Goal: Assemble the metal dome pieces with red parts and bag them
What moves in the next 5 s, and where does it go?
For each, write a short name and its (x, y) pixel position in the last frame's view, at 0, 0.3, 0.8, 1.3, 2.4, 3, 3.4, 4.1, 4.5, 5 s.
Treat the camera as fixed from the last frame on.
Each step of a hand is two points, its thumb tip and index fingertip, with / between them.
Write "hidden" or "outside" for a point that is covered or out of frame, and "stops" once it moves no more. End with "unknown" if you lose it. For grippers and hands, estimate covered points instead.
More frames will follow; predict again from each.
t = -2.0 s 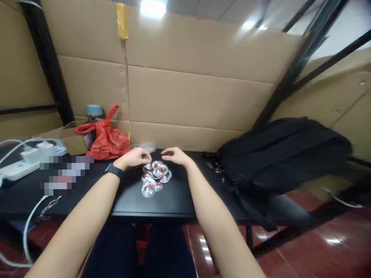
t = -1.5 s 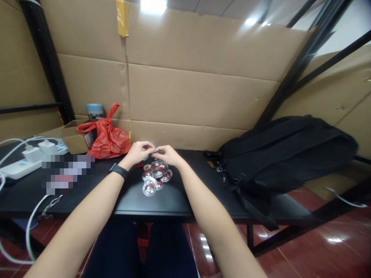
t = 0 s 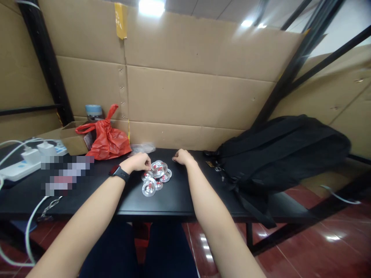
metal dome piece with red pin: hidden hidden hidden hidden hidden (146, 176) (146, 177) (156, 150) (153, 149) (170, 152)
metal dome piece with red pin: hidden (147, 166) (150, 152) (134, 185) (132, 194) (176, 157) (174, 159) hidden hidden hidden
left hand: (149, 170)/(149, 170) (149, 164)/(148, 165) (152, 147)/(152, 147) (139, 167)/(140, 165) (142, 157)/(143, 156) (140, 168)/(143, 166) (147, 175)/(147, 174) (153, 150)/(154, 150) (152, 151)/(154, 146) (137, 165)/(142, 154)
right hand: (172, 160)/(174, 159) (170, 159)/(172, 155) (150, 162)/(148, 153) (139, 190)/(133, 181) (134, 202)/(130, 189) (173, 158)/(173, 153) (173, 158)/(172, 156) (153, 153)/(156, 154) (153, 144)/(149, 149) (165, 154)/(166, 152)

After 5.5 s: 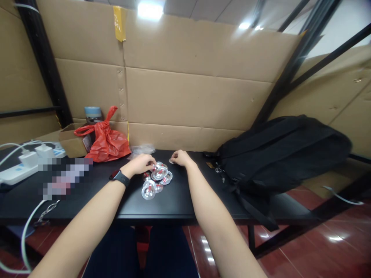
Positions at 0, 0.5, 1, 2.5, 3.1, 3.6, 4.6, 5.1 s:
metal dome piece with red pin: hidden hidden hidden hidden hidden hidden (159, 162) (154, 155)
metal dome piece with red pin: hidden (154, 166) (154, 155) (148, 160) (150, 148) (175, 156) hidden hidden
left hand: (154, 168)/(156, 168) (155, 164)/(155, 165) (152, 158)/(151, 159) (149, 161)/(149, 161) (152, 151)/(148, 150) (138, 164)/(137, 164) (159, 165)/(158, 165) (154, 153)/(154, 153)
right hand: (171, 161)/(172, 161) (165, 158)/(165, 156) (157, 159)/(156, 154) (148, 169)/(148, 163) (149, 151)/(149, 144) (172, 159)/(171, 154) (160, 160)/(158, 158) (150, 164)/(150, 155)

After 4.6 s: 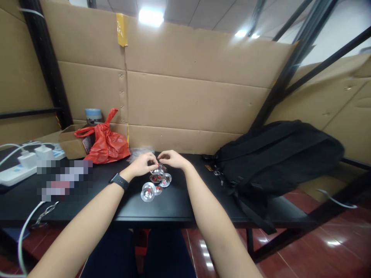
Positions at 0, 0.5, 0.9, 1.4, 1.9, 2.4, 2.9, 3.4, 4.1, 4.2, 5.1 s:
metal dome piece with red pin: hidden hidden hidden hidden hidden hidden hidden hidden (155, 161) (152, 156) (165, 166)
metal dome piece with red pin: hidden hidden hidden hidden hidden (154, 169) (150, 156) (175, 160) hidden hidden hidden
metal dome piece with red pin: (158, 164) (153, 157) (150, 153) (151, 153) (172, 155) hidden hidden hidden hidden hidden hidden
left hand: (158, 167)/(158, 167) (154, 155)/(154, 155) (149, 152)/(151, 148) (151, 156)/(150, 149) (133, 166)/(136, 166) (155, 172)/(156, 173) (151, 157)/(152, 158) (141, 165)/(143, 162) (156, 163)/(157, 165) (153, 157)/(153, 158) (142, 167)/(140, 169)
right hand: (159, 162)/(157, 161) (149, 166)/(149, 157) (149, 162)/(147, 150) (148, 163)/(148, 150) (168, 160)/(172, 154) (170, 163)/(173, 158) (149, 163)/(149, 155) (174, 164)/(173, 156) (156, 163)/(155, 155) (151, 164)/(150, 153) (165, 171)/(163, 168)

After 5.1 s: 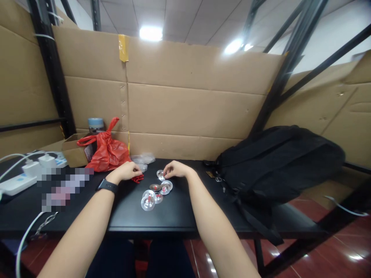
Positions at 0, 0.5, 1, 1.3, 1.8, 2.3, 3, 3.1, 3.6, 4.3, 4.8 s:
metal dome piece with red pin: (161, 175) (161, 175) (161, 175) (161, 175) (163, 174) (159, 174) (152, 166) (152, 164) (152, 163) (170, 169) hidden
metal dome piece with red pin: (166, 173) (152, 164) (149, 162) (174, 165) (176, 169) (170, 169) (168, 171) hidden hidden hidden hidden
left hand: (142, 174)/(141, 177) (151, 165)/(153, 166) (148, 166)/(149, 167) (136, 175)/(138, 175) (161, 173)/(165, 175) (157, 175)/(156, 177) (152, 167)/(154, 168) (152, 166)/(154, 166) (152, 164)/(153, 165) (136, 178)/(138, 178) (153, 196)/(156, 191)
right hand: (165, 179)/(164, 175) (151, 165)/(154, 165) (150, 162)/(155, 159) (172, 168)/(174, 164) (175, 172)/(177, 167) (170, 175)/(168, 168) (168, 175)/(167, 170) (168, 175)/(167, 170) (149, 171)/(150, 165) (170, 176)/(174, 169) (165, 172)/(166, 168)

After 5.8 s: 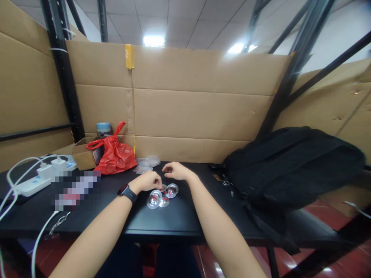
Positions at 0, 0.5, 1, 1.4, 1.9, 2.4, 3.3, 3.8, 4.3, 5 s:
metal dome piece with red pin: (154, 200) (154, 200) (154, 200) (154, 200) (154, 200) (154, 200) (158, 187) (160, 168) (155, 164) (175, 172)
metal dome piece with red pin: (162, 188) (157, 168) (161, 169) (159, 165) (158, 164) (176, 171) hidden hidden hidden hidden
left hand: (160, 188)/(161, 190) (153, 168)/(153, 170) (159, 174)/(160, 172) (158, 172)/(164, 167) (156, 166)/(156, 165) (144, 179)/(144, 178) (160, 183)/(159, 183) (160, 165)/(160, 164) (156, 166)/(156, 168) (150, 183)/(151, 178)
right hand: (166, 176)/(163, 173) (159, 170)/(160, 167) (163, 169)/(163, 166) (163, 164)/(162, 161) (162, 163)/(161, 160) (179, 170)/(177, 168) (162, 170)/(163, 171) (162, 174)/(163, 168) (156, 172)/(158, 162) (174, 176)/(175, 171)

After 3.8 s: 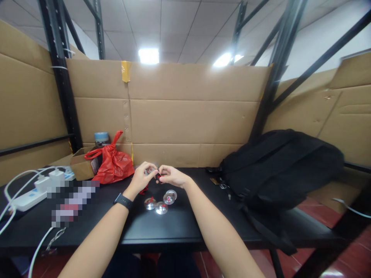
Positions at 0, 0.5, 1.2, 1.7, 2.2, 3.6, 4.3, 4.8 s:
metal dome piece with red pin: (158, 175) (153, 172) (173, 178) hidden hidden hidden hidden hidden
metal dome piece with red pin: (150, 204) (150, 204) (150, 204) (149, 204) (148, 189) (151, 172) (166, 169) (172, 178)
left hand: (158, 173)/(158, 171) (154, 173)/(154, 175) (149, 190)/(150, 186) (149, 202)/(151, 200) (148, 188)/(150, 185) (150, 173)/(150, 172) (143, 179)/(145, 179) (149, 184)/(150, 183)
right hand: (160, 181)/(161, 175) (154, 179)/(156, 169) (172, 183)/(173, 178) (165, 183)/(164, 179) (150, 201)/(149, 192) (152, 170)/(150, 170) (161, 173)/(163, 168) (171, 182)/(171, 178)

